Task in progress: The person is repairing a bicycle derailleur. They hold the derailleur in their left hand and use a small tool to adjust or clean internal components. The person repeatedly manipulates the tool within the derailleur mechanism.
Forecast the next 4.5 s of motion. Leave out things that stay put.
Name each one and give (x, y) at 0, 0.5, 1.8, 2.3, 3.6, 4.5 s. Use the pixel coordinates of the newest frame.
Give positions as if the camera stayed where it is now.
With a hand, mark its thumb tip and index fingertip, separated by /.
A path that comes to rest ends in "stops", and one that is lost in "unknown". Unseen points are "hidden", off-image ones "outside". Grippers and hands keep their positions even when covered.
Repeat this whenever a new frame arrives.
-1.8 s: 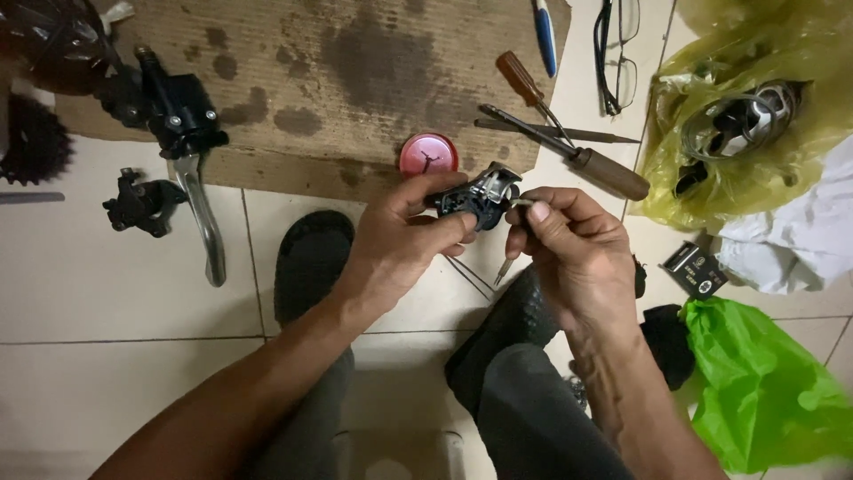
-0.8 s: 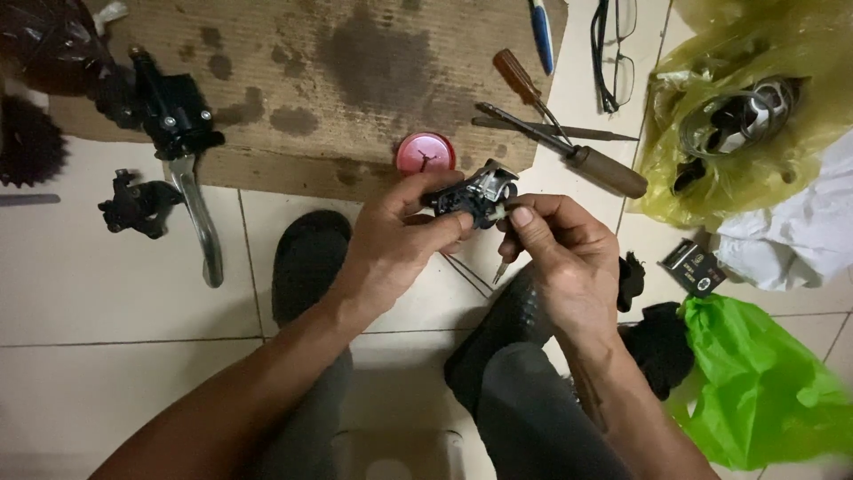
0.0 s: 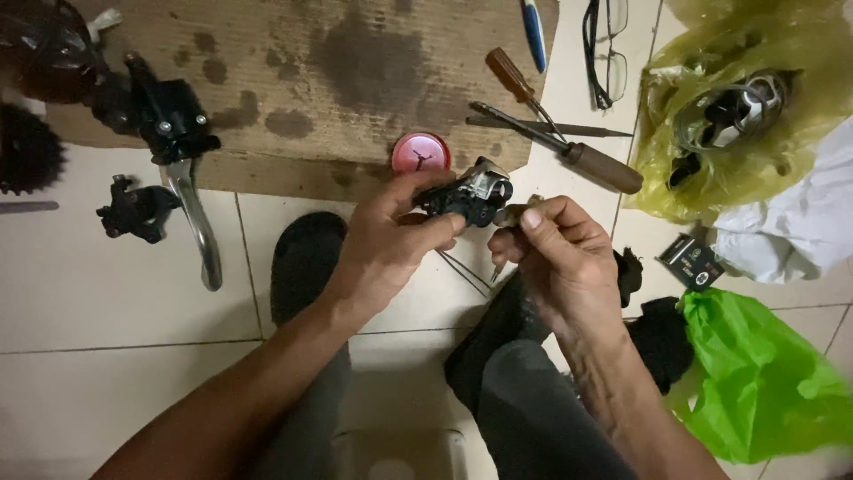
left hand: (464, 223)/(451, 177) (464, 221)/(453, 177) (466, 212)/(465, 180) (462, 202)/(462, 181) (459, 209)/(462, 189) (462, 219)/(463, 188)
right hand: (528, 215)/(524, 224) (537, 212)/(521, 213) (478, 213)/(478, 207) (473, 219)/(474, 206) (469, 220)/(502, 205) (476, 215)/(477, 207)

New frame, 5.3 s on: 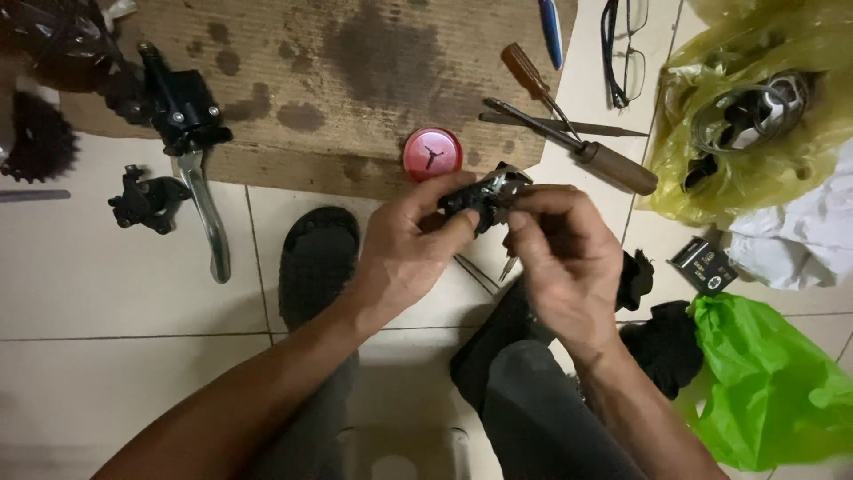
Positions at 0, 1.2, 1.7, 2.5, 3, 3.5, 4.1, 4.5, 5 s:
small white plastic tool: hidden (517, 207) (523, 209) (522, 211) (525, 215) (518, 214) (505, 220) stops
right hand: (514, 218)/(514, 206) (537, 214)/(539, 202) (540, 213)/(537, 201) (547, 210)/(534, 197) (545, 209)/(536, 203) (535, 211)/(531, 201) (519, 215)/(524, 207) (520, 216)/(522, 202) (521, 222)/(529, 203)

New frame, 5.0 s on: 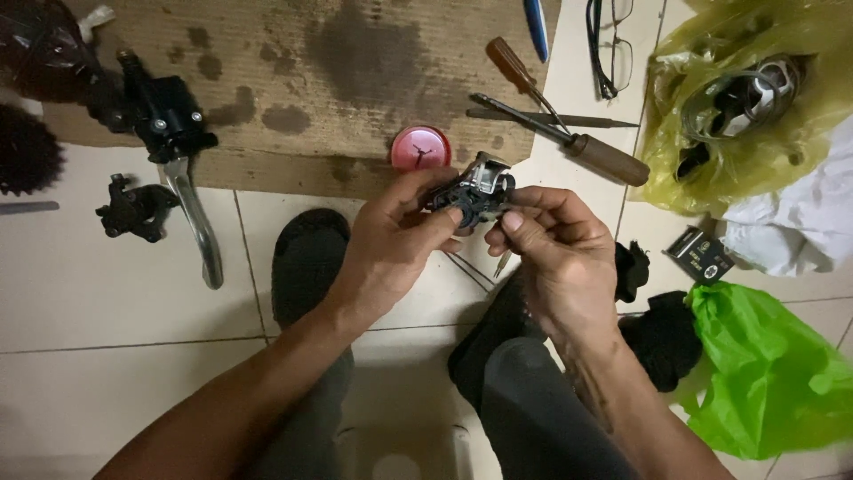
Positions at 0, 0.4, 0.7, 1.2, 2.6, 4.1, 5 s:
right hand: (507, 218)/(514, 198) (502, 223)/(518, 200) (493, 222)/(514, 194) (481, 219)/(486, 202) (487, 209)/(474, 192) (481, 206)/(480, 195) (477, 206)/(486, 184)

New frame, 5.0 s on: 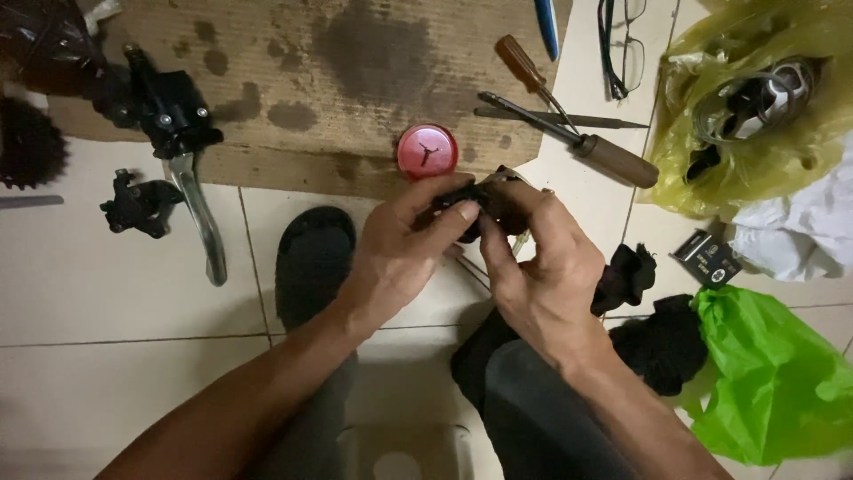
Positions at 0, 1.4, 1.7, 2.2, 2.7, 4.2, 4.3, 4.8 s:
right hand: (486, 207)/(496, 186) (478, 220)/(486, 211) (482, 221)/(491, 209) (479, 222)/(496, 205) (478, 224)/(493, 208) (482, 226)/(498, 210) (485, 223)/(501, 210) (490, 221)/(507, 201)

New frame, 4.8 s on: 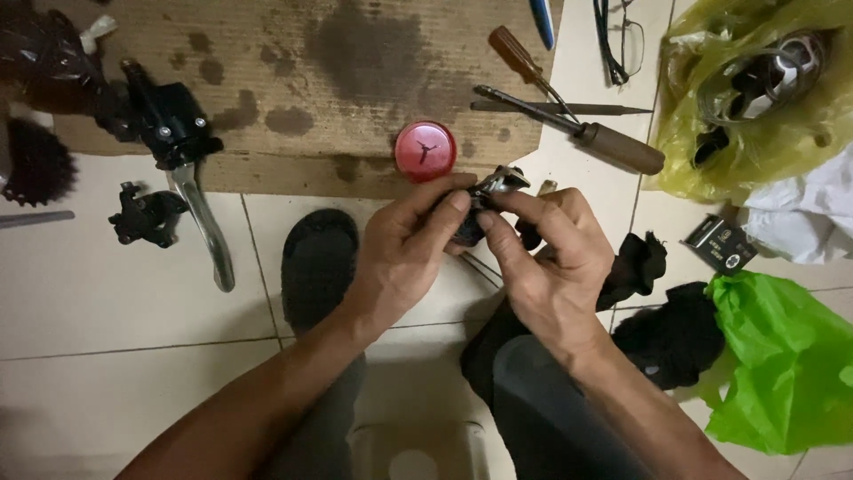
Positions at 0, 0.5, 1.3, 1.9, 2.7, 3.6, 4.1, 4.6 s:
right hand: (486, 216)/(502, 195) (480, 215)/(480, 202) (499, 217)/(504, 186) (486, 212)/(485, 196) (478, 214)/(479, 207) (495, 226)/(507, 213) (487, 226)/(491, 218) (479, 228)/(484, 219)

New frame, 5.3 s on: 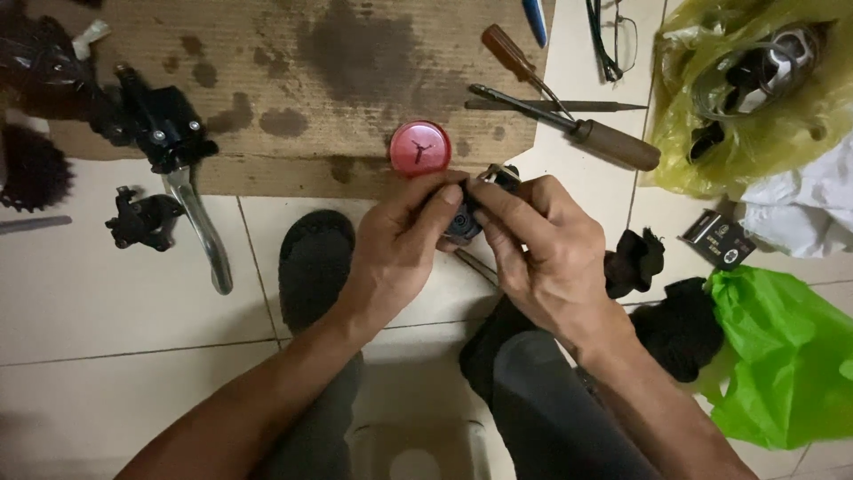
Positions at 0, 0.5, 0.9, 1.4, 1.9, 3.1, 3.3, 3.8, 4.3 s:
black and silver derailleur mechanism: (475, 203) (474, 201) (470, 196) (471, 197) (474, 195) (453, 174) (452, 178) (459, 185) (460, 186)
left hand: (449, 192)/(466, 177) (451, 191)/(467, 180) (444, 185)/(458, 174) (444, 188)/(458, 168) (448, 189)/(461, 169) (411, 163)/(430, 148) (426, 167)/(439, 153) (435, 178)/(449, 156) (430, 177)/(450, 152)
right hand: (488, 206)/(478, 192) (468, 209)/(468, 198) (478, 218)/(479, 205) (495, 224)/(497, 195) (507, 226)/(508, 197) (510, 233)/(502, 215) (502, 237)/(505, 208) (505, 230)/(509, 211) (519, 221)/(515, 199)

